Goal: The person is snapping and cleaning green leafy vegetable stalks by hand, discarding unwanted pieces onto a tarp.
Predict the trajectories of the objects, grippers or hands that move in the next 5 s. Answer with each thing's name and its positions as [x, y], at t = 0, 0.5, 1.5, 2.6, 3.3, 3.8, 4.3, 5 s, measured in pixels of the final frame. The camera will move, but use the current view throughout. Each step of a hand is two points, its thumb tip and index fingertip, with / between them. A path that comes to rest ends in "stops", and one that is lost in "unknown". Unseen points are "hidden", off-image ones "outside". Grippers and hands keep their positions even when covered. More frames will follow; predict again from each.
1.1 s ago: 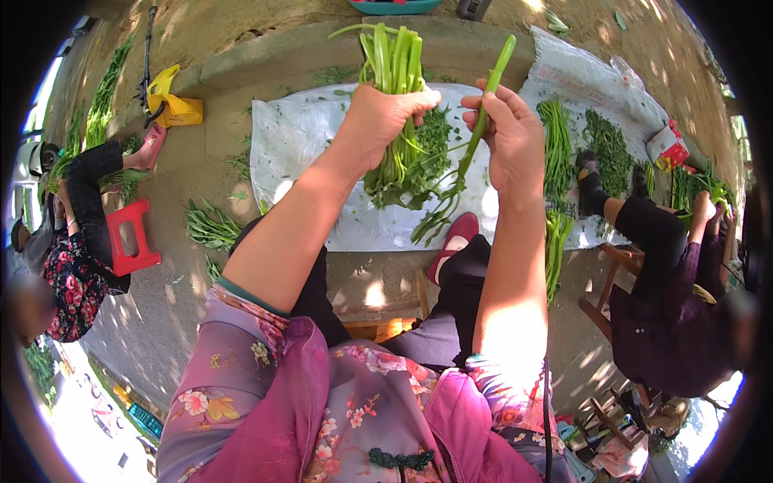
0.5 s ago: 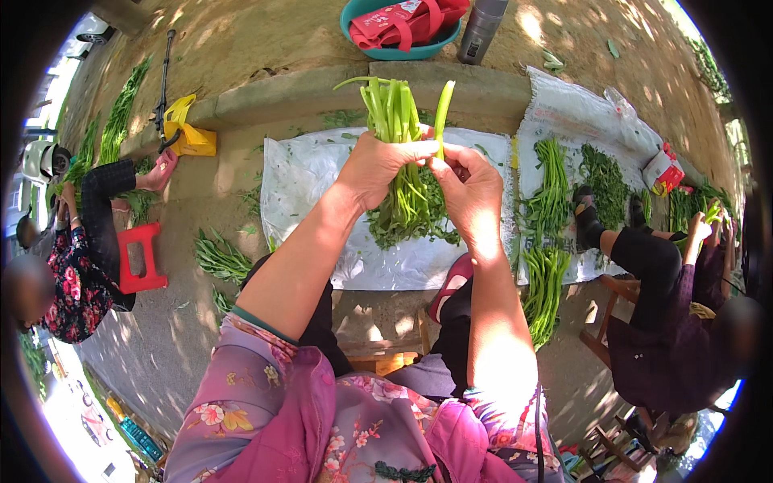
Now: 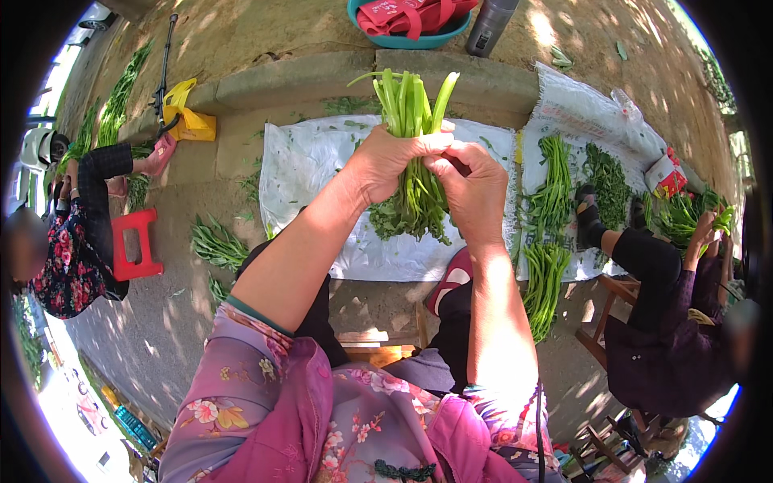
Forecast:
bunch of green leafy stalks: [411, 155] [413, 149] [403, 139] [425, 154] [437, 205] [439, 196] [437, 191] [401, 155]
single thick green stalk: [432, 142] [458, 157] [418, 158] [442, 151] [457, 205] [452, 201] [452, 202] [424, 167]
left hand: [446, 139]/[446, 128] [438, 121]/[443, 122] [428, 111]/[442, 113] [458, 193]/[450, 165] [474, 183]/[477, 197] [480, 197]/[476, 198] [473, 181]/[471, 184] [432, 174]/[430, 153]
right hand: [434, 161]/[437, 149] [452, 151]/[456, 146] [455, 158]/[466, 133] [488, 162]/[489, 137] [525, 143]/[521, 152] [515, 145]/[513, 154] [516, 145]/[508, 143] [498, 148]/[485, 143]

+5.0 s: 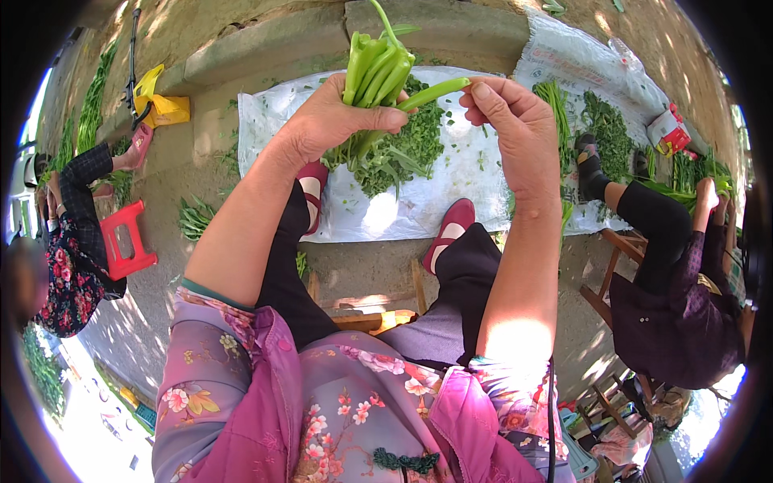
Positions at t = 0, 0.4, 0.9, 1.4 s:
bunch of green leafy stalks: [368, 103] [342, 107] [312, 125] [313, 110]
single thick green stalk: [396, 112] [372, 112] [351, 114] [341, 114]
left hand: [405, 120]/[404, 98] [387, 117]/[388, 98] [366, 108]/[367, 90] [354, 113]/[354, 98]
right hand: [482, 85]/[467, 81] [457, 90]/[451, 79] [435, 103]/[432, 93] [431, 113]/[433, 111]

